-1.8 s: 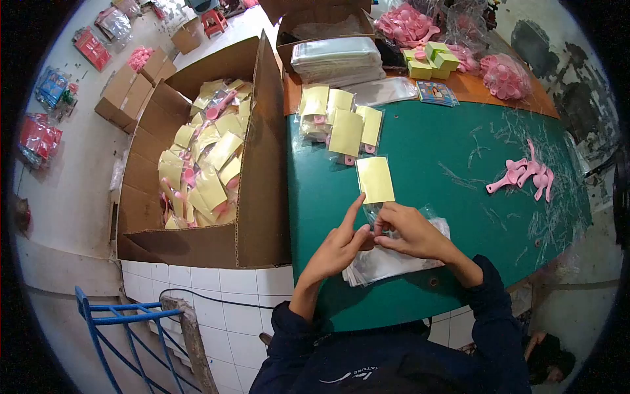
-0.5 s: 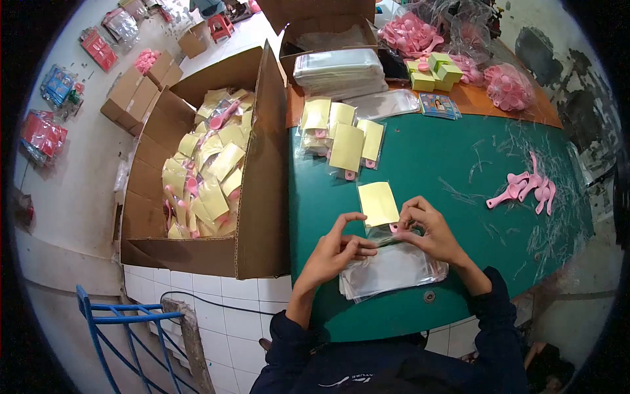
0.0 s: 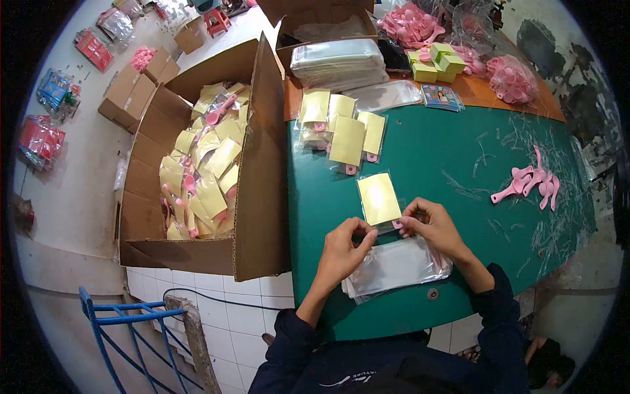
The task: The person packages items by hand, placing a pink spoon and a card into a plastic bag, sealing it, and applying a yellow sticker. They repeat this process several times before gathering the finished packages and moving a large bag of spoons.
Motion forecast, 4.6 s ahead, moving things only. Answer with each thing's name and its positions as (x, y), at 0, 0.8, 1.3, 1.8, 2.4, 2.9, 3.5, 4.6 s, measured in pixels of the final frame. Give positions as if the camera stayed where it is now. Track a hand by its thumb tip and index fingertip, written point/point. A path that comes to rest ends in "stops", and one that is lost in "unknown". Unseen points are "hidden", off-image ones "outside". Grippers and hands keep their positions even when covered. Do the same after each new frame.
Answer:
clear packet with yellow card and pink spoon: (380, 202) (375, 204) (346, 116) stops
pink plastic spoon: (508, 192) (508, 192) (509, 185) (442, 189) (420, 207) (424, 219) (424, 225) (370, 251)
clear plastic bag: hidden hidden (400, 250) (389, 223) (391, 228) (402, 228) (401, 235) (385, 226)
left hand: (374, 232)/(367, 232) (367, 229)/(367, 211) (412, 231)/(402, 212) (397, 214)/(393, 203) (398, 213)/(400, 204) (402, 220)/(405, 211) (400, 218)/(403, 210) (369, 211)/(388, 189)
right hand: (401, 221)/(405, 220) (479, 190)/(470, 172) (499, 190)/(497, 182) (458, 166)/(461, 150) (440, 176)/(437, 162) (428, 215)/(422, 202) (423, 217)/(415, 204) (450, 90)/(459, 98)

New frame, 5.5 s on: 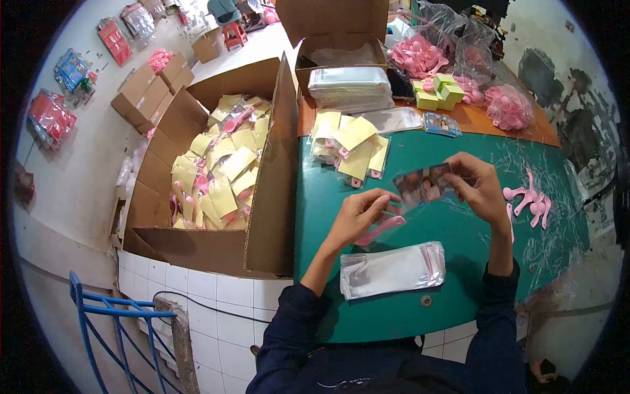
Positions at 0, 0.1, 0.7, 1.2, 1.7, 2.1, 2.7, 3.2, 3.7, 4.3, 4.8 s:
pink plastic spoon: (380, 230) (379, 230) (378, 233) (375, 234) (374, 234) (375, 233) (378, 234) (388, 240) (393, 216) (394, 224) (392, 227)
clear plastic bag: (384, 223) (384, 222) (384, 227) (381, 227) (380, 226) (380, 227) (386, 228) (399, 229) (396, 209) (384, 207) (384, 208)
picture card with yellow back: (424, 184) (430, 172) (419, 191) (419, 191) (419, 194) (420, 190) (421, 204) (407, 221) (396, 205) (382, 196) (382, 198)
left hand: (387, 197)/(396, 201) (386, 197)/(396, 202) (387, 203)/(394, 209) (382, 203)/(390, 209) (382, 202)/(391, 207) (382, 201)/(391, 205) (389, 209)/(392, 215) (400, 223)/(405, 207) (365, 218)/(364, 186) (366, 225)/(357, 206) (375, 243)/(366, 210)
right hand: (447, 176)/(446, 171) (454, 167)/(454, 162) (444, 182)/(442, 174) (445, 181)/(441, 176) (443, 184)/(441, 180) (444, 182)/(442, 176) (443, 196)/(441, 188) (422, 224)/(425, 213) (417, 207)/(421, 201) (392, 243)/(385, 218) (388, 258)/(390, 245)

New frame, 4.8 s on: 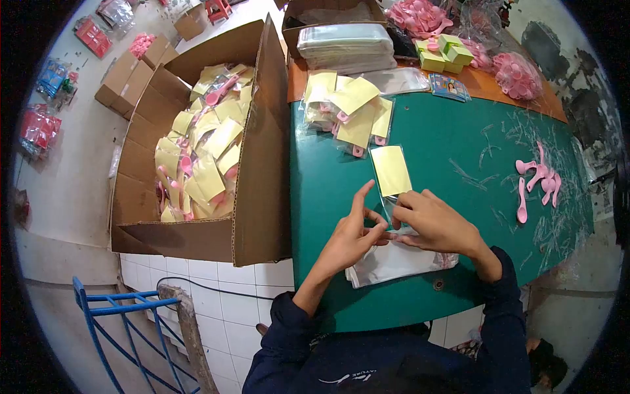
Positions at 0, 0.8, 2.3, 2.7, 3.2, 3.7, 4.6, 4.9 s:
pink plastic spoon: (402, 203) (398, 208) (408, 202) (407, 201) (404, 209) (386, 120) stops
clear plastic bag: (393, 181) (389, 186) (391, 185) (390, 183) (387, 189) (363, 100) stops
picture card with yellow back: (391, 170) (388, 177) (390, 178) (388, 177) (386, 182) (362, 97) stops
pink plastic spoon: (522, 202) (522, 202) (522, 202) (522, 202) (522, 202) (528, 182) (463, 189) (473, 181)
clear plastic bag: hidden hidden hidden hidden hidden (413, 251) (395, 233) (390, 229)
left hand: (384, 223)/(371, 184) (382, 214)/(367, 180) (388, 218)/(381, 212) (387, 208)/(376, 200) (385, 217)/(381, 193) (414, 229)/(414, 213) (406, 216)/(399, 208) (406, 212)/(401, 197)
right hand: (399, 241)/(401, 226) (411, 249)/(414, 239) (415, 208)/(417, 206) (412, 196)/(422, 190) (452, 185)/(454, 174) (527, 180)/(530, 177) (481, 174)/(482, 167) (496, 170)/(499, 161)

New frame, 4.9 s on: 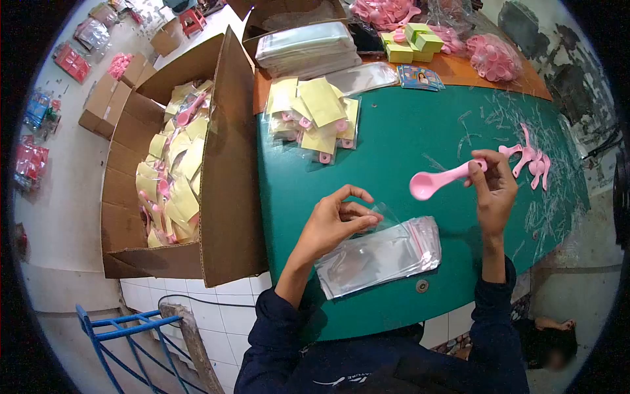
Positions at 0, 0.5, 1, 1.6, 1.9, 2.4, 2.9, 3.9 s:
pink plastic spoon: (446, 177) (402, 218) (358, 232) (342, 222) (351, 223) (357, 231) (365, 234) (381, 204)
clear plastic bag: (359, 236) (382, 225) (369, 218) (358, 208) (369, 209) (379, 212) (373, 220) (373, 182)
picture card with yellow back: (419, 78) (419, 78) (419, 78) (406, 108) (411, 192) (388, 203) (374, 213) (373, 167)
left hand: (375, 218)/(369, 202) (387, 217)/(387, 195) (353, 201)/(374, 204) (339, 178)/(358, 177) (365, 189)/(371, 191) (373, 198)/(379, 178) (374, 207)/(359, 164) (359, 222)/(344, 184)
right hand: (471, 163)/(473, 153) (421, 198)/(426, 177) (419, 81)/(417, 88) (421, 103)/(422, 91) (429, 186)/(427, 169) (415, 192)/(411, 185) (384, 213)/(381, 202) (378, 198)/(374, 183)

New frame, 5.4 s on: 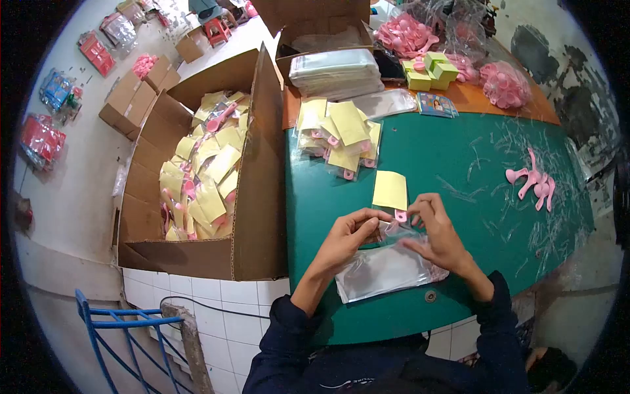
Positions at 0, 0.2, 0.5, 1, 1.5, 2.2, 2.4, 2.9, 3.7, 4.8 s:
pink plastic spoon: (401, 215) (405, 220) (409, 222) (406, 223) (404, 224) (387, 171) stops
clear plastic bag: (391, 200) (394, 206) (395, 204) (391, 202) (389, 203) (383, 148) stops
picture card with yellow back: (391, 190) (392, 196) (393, 197) (389, 197) (387, 198) (384, 143) stops
pink plastic spoon: (518, 173) (518, 173) (518, 173) (518, 173) (518, 173) (518, 173) (518, 173) (518, 173) (532, 133) (447, 215)
clear plastic bag: hidden hidden hidden hidden hidden hidden hidden (392, 266) (396, 266) (386, 254)
left hand: (378, 220)/(389, 219) (382, 233)/(386, 217) (386, 234)/(384, 223) (385, 230)/(376, 223) (384, 231)/(378, 208) (358, 244)/(363, 223) (362, 242)/(363, 218) (354, 217)/(351, 207) (398, 249)/(394, 234) (402, 244)/(399, 224)
right hand: (403, 241)/(410, 214) (409, 233)/(414, 222) (414, 228)/(417, 223) (412, 215)/(417, 216) (409, 217)/(407, 205) (452, 201)/(448, 187) (392, 241)/(387, 222) (530, 127)/(528, 123) (538, 153)/(541, 145) (473, 203)/(477, 187)

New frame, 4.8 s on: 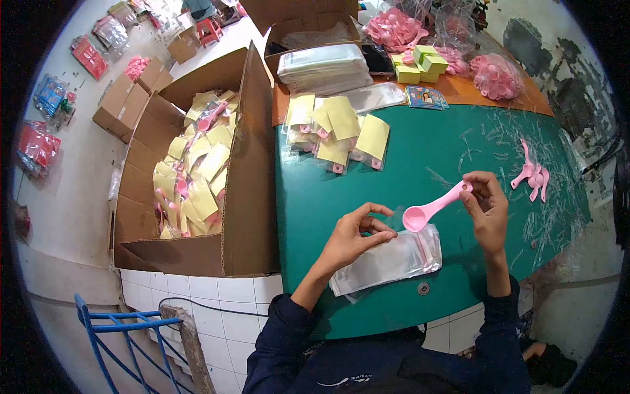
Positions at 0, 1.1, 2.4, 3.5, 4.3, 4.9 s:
pink plastic spoon: (436, 206) (411, 211) (366, 212) (366, 233) (376, 236) (376, 216)
clear plastic bag: (376, 246) (388, 241) (367, 207) (372, 225) (377, 230) (378, 208)
picture card with yellow back: (426, 98) (426, 98) (417, 166) (413, 198) (388, 216) (376, 199)
left hand: (392, 235)/(389, 215) (393, 224)/(409, 222) (365, 178)/(379, 182) (377, 201)/(384, 199) (386, 214)/(380, 174) (355, 221)/(353, 186)
right hand: (463, 192)/(466, 177) (500, 188)/(484, 168) (442, 158)/(436, 146) (432, 198)/(426, 187) (396, 217)/(390, 203) (399, 201)/(406, 195)

